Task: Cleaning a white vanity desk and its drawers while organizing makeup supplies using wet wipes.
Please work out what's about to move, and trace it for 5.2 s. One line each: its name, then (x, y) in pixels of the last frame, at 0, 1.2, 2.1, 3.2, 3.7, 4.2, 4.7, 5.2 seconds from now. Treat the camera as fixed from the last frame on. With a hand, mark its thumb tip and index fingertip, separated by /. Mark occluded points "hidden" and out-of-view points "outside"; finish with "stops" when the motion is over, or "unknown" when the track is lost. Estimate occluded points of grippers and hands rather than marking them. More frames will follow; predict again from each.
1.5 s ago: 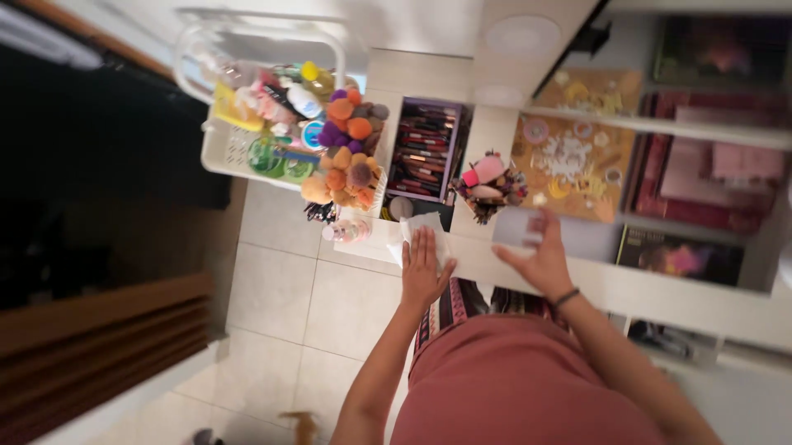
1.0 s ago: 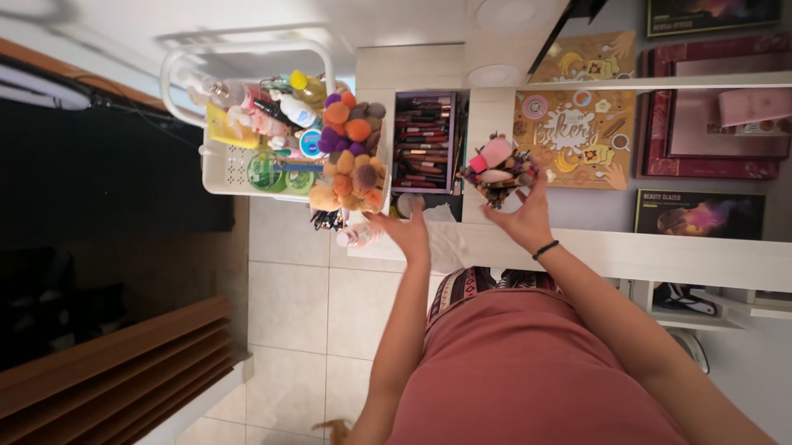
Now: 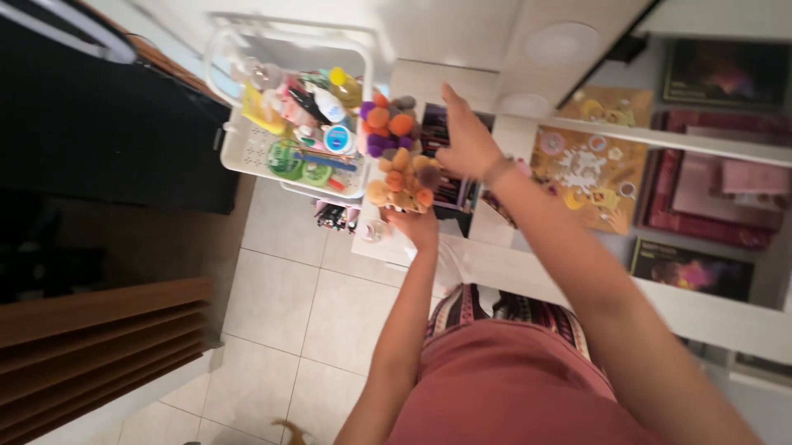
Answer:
white basket of tan and orange brushes: (403, 182) (419, 182) outside outside outside outside outside outside
white basket of purple and orange brushes: (389, 124) (418, 64) outside outside stops
left hand: (429, 193)/(382, 194) (433, 198)/(388, 190) (782, 393)/(756, 363) outside outside outside outside outside
right hand: (440, 149)/(448, 84) (426, 123)/(453, 55) outside outside outside outside outside outside

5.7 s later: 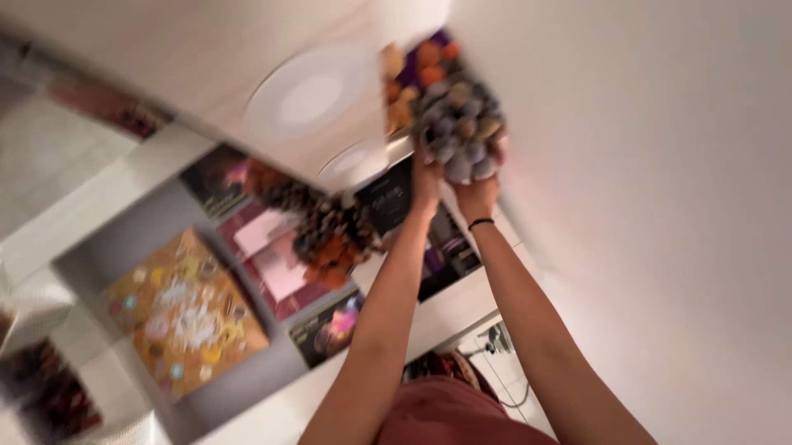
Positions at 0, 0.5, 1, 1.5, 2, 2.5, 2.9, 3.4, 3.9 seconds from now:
white cup of gray fluffy brushes: (460, 130) (465, 120) (465, 120) (465, 120) (486, 142) (516, 177) (450, 223) stops
white cup of orange and dark thin brushes: (334, 244) (337, 240) (479, 239) (551, 244) (554, 241) (541, 242) (516, 267) stops
left hand: (440, 159)/(422, 127) (343, 271)/(318, 255) (452, 260)/(450, 235) (456, 193)/(421, 165) (475, 168)/(468, 135) (473, 193)/(476, 187) (384, 291)/(383, 285) outside outside
right hand: (444, 176)/(472, 154) (362, 264)/(379, 202) (459, 260)/(483, 225) (497, 262)/(526, 240) (494, 255)/(522, 246) (484, 254)/(506, 249) (421, 312)/(452, 277) outside/(104, 422) (181, 426)/(198, 373)

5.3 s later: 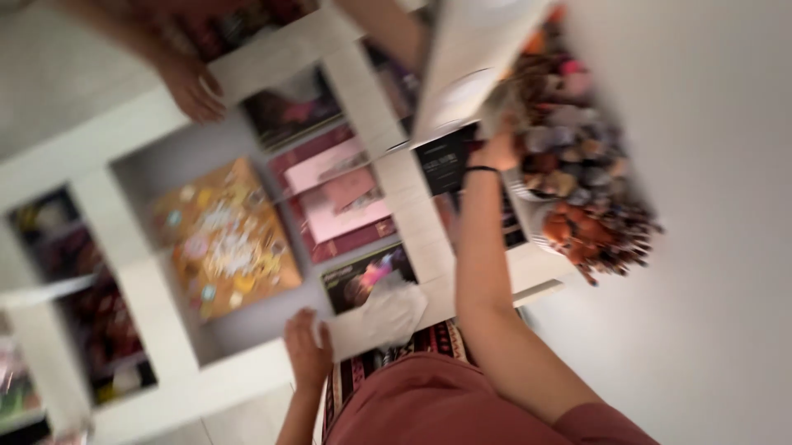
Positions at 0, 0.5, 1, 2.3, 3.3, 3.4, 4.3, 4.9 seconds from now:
white wet wipe: (394, 311) (394, 311) (394, 311) (394, 311) (394, 311) (394, 311) (394, 311) (348, 312)
white upper side drawer: (537, 292) (537, 292) (508, 293) (484, 296) (484, 296) (484, 296) hidden hidden
white lower side drawer: hidden hidden (499, 309) (499, 309) (473, 269) (472, 270) hidden hidden
left hand: (323, 325)/(312, 312) (340, 360)/(332, 352) (469, 317)/(488, 274) (439, 306)/(409, 278) (456, 282)/(446, 270) (452, 290)/(441, 278) (386, 419)/(387, 400) (246, 420)/(247, 414)
right hand: (506, 112)/(503, 123) (526, 309)/(537, 308) (472, 317)/(468, 313) (484, 345)/(482, 338) (469, 270)/(464, 255) (466, 276)/(460, 261) (432, 354)/(432, 351) (307, 360)/(331, 317)

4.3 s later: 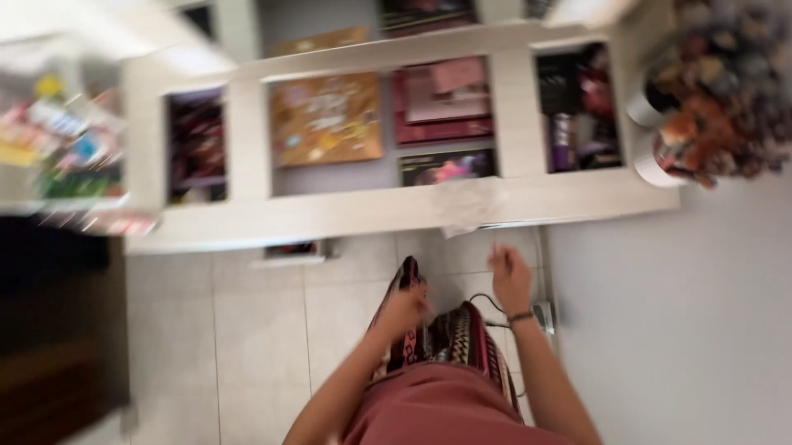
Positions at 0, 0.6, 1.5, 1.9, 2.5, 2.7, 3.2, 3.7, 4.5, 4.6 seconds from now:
white wet wipe: (465, 204) (423, 196) (360, 217) (362, 160) (356, 158) (358, 161) (354, 155) (381, 111) (325, 98) (305, 101)
orange Bakery palette stack: (327, 119) (327, 119) (327, 119) (327, 119) (327, 119) (327, 119) (327, 119) (327, 119) (349, 123) (347, 120)
left hand: (427, 309)/(431, 294) (293, 273)/(294, 271) (323, 161)/(327, 160) (339, 153)/(346, 156) (332, 153)/(336, 149) (324, 150)/(333, 155) (309, 140)/(307, 140) (307, 167)/(313, 173) (317, 162)/(309, 172) (302, 164)/(308, 166)
right hand: (498, 249)/(494, 254) (375, 223)/(411, 189) (370, 205)/(368, 198) (363, 116)/(339, 135) (372, 120)/(357, 129) (376, 142)/(374, 134) (387, 122)/(375, 127) (359, 119)/(353, 112) (297, 104)/(309, 76) (280, 113)/(284, 85)

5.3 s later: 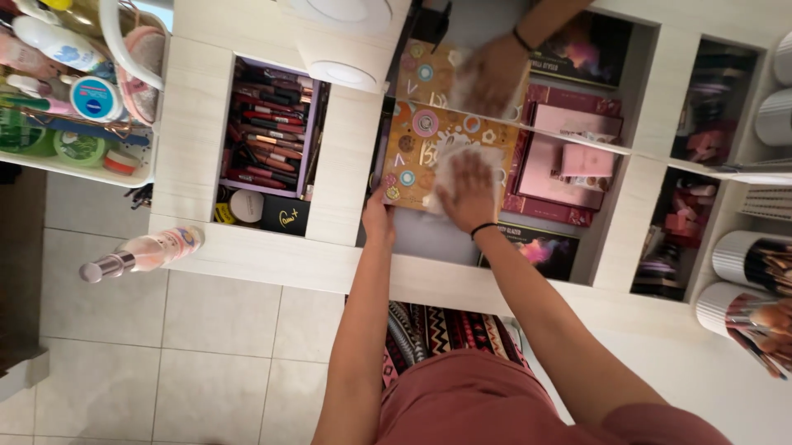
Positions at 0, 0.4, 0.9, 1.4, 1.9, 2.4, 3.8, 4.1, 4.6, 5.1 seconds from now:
white wet wipe: (468, 173) (415, 131) (507, 236) (470, 220) (466, 225) (550, 304) (621, 344) (545, 287) (504, 277) (543, 344)
orange Bakery palette stack: (445, 158) (448, 157) (444, 166) (442, 168) (438, 165) (542, 222) (645, 295) stops
pink lip gloss tube: hidden hidden hidden hidden hidden hidden (480, 176) (369, 189) hidden hidden
left hand: (385, 182)/(379, 174) (374, 183)/(373, 178) (385, 178)/(381, 170) (377, 173)/(385, 164) (388, 178)/(384, 173) (459, 232)/(456, 221) (481, 191)/(471, 188) (383, 191)/(351, 180) (367, 134)/(352, 120) (496, 162)/(495, 141)
right hand: (440, 183)/(457, 151) (387, 159)/(390, 126) (530, 226)/(513, 221) (487, 198)/(476, 195) (462, 202)/(455, 206) (547, 286)/(540, 276) (672, 335)/(649, 323) (570, 276)/(549, 259) (520, 258)/(512, 247) (575, 325)/(554, 312)

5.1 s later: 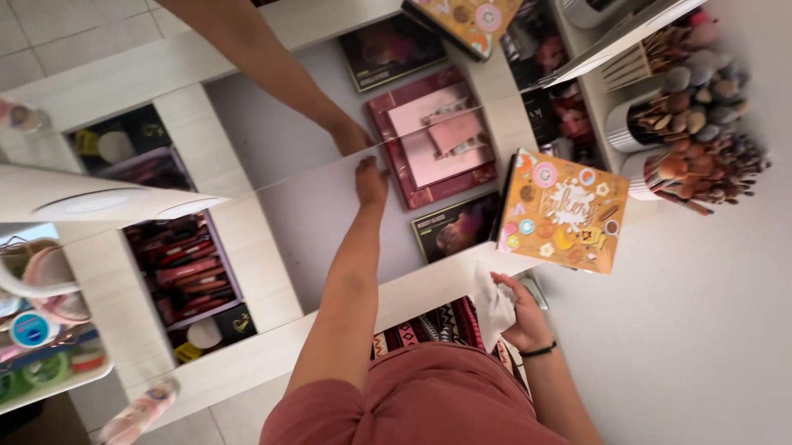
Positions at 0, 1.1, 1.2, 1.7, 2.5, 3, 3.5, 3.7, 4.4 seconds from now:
white wet wipe: (490, 307) (373, 271) (364, 286) (386, 267) (339, 225) (355, 177) (289, 209) (322, 248) (347, 218)
left hand: (387, 171)/(375, 156) (363, 370)/(352, 376) (361, 352)/(347, 346) (361, 257)/(370, 257) (336, 303)/(324, 296) (337, 299)/(322, 301) (336, 309)/(321, 310) stops
right hand: (505, 276)/(485, 273) (369, 256)/(359, 251) (370, 277)/(366, 269) (418, 267)/(412, 258) (345, 235)/(329, 237) (348, 183)/(368, 159) (284, 244)/(266, 226) (325, 286)/(309, 268) (350, 244)/(337, 217)

